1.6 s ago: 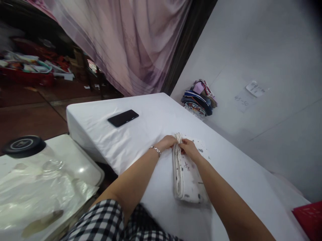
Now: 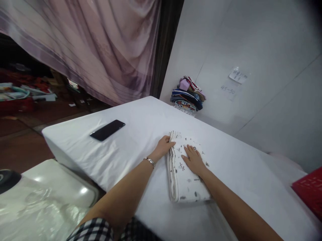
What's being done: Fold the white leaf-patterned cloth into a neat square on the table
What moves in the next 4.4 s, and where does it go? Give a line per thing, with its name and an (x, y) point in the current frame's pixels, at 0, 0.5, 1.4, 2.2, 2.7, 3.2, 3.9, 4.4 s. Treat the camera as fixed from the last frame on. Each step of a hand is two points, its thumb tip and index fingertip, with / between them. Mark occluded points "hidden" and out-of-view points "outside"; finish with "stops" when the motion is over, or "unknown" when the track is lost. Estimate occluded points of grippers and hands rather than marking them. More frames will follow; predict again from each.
left hand: (174, 143)/(172, 140) (173, 143)/(171, 143) (167, 133)/(171, 136) stops

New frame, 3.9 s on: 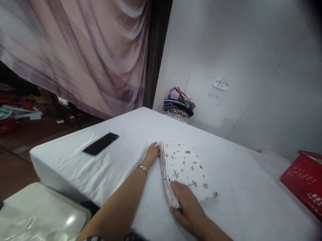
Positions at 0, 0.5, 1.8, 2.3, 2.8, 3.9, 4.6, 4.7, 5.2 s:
white leaf-patterned cloth: (185, 170) (183, 172) (180, 176) (180, 176) (180, 176) (181, 176) (181, 175) stops
right hand: (178, 207)/(172, 185) (185, 175)/(184, 160) (160, 151)/(162, 141) (161, 150)/(162, 141) (160, 151)/(161, 142) (184, 151)/(186, 145) (190, 167)/(189, 157) (192, 172)/(191, 161) (202, 178)/(204, 168)

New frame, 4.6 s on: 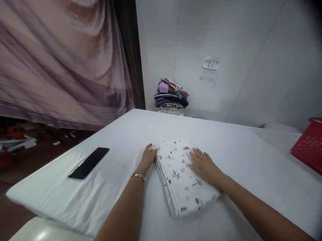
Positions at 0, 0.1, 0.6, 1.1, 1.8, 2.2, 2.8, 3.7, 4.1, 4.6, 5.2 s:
white leaf-patterned cloth: (183, 175) (182, 174) (182, 173) (183, 172) (187, 174) (195, 173) (197, 180) (201, 177) (200, 178) (197, 175) (194, 179)
right hand: (191, 166)/(189, 154) (194, 171)/(192, 158) (207, 174)/(207, 162) (210, 174)/(210, 163) (213, 174)/(212, 162) (221, 173)/(219, 163) (216, 184)/(209, 170) (204, 228)/(191, 212) (204, 230)/(193, 217) (204, 229)/(193, 214) (218, 182)/(211, 176)

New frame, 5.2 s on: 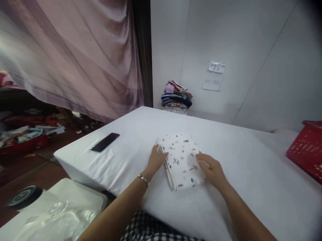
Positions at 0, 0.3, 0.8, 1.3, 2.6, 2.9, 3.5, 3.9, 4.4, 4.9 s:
white leaf-patterned cloth: (182, 161) (182, 162) (185, 163) (178, 162) (173, 161) (175, 162) (175, 161) (174, 163) (175, 161) (175, 166)
left hand: (167, 153)/(159, 145) (168, 156)/(158, 148) (170, 151)/(160, 148) (164, 149)/(152, 142) (154, 165)/(151, 161) (153, 163)/(158, 166) (159, 180)/(157, 168) (158, 184)/(158, 173) (158, 181)/(155, 170) (156, 185)/(154, 168)
right hand: (199, 163)/(195, 160) (205, 161)/(207, 155) (205, 161)/(208, 155) (200, 171)/(199, 159) (174, 190)/(170, 171) (165, 186)/(164, 166) (171, 175)/(170, 163) (165, 191)/(159, 175) (165, 189)/(160, 173) (169, 164)/(169, 154)

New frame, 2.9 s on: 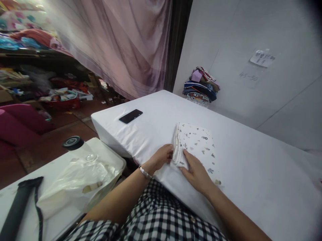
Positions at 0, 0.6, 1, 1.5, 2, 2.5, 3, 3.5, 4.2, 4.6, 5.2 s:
white leaf-patterned cloth: (196, 149) (196, 149) (195, 150) (195, 149) (193, 153) (190, 153) (191, 154) (190, 155) stops
left hand: (175, 145)/(177, 149) (178, 161)/(176, 150) (177, 163)/(176, 154) (177, 162)/(173, 151) (173, 164)/(172, 150) (172, 163)/(172, 151) (173, 162)/(173, 151) (176, 130)/(175, 134) stops
right hand: (183, 167)/(184, 150) (190, 159)/(190, 149) (181, 171)/(178, 156) (183, 170)/(179, 155) (188, 150)/(187, 141) (173, 137)/(174, 129) (181, 126)/(181, 128) (180, 128)/(180, 131) stops

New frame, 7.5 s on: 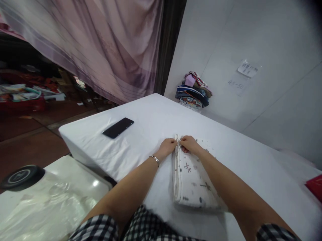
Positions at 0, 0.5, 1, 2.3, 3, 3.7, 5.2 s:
white leaf-patterned cloth: (195, 175) (194, 175) (194, 174) (196, 173) (196, 173) (200, 169) (196, 168)
right hand: (180, 144)/(180, 144) (179, 142)/(179, 142) (179, 141)/(179, 142) (189, 149)/(188, 141) (193, 157)/(193, 147) (181, 192)/(176, 172) (179, 160)/(182, 164)

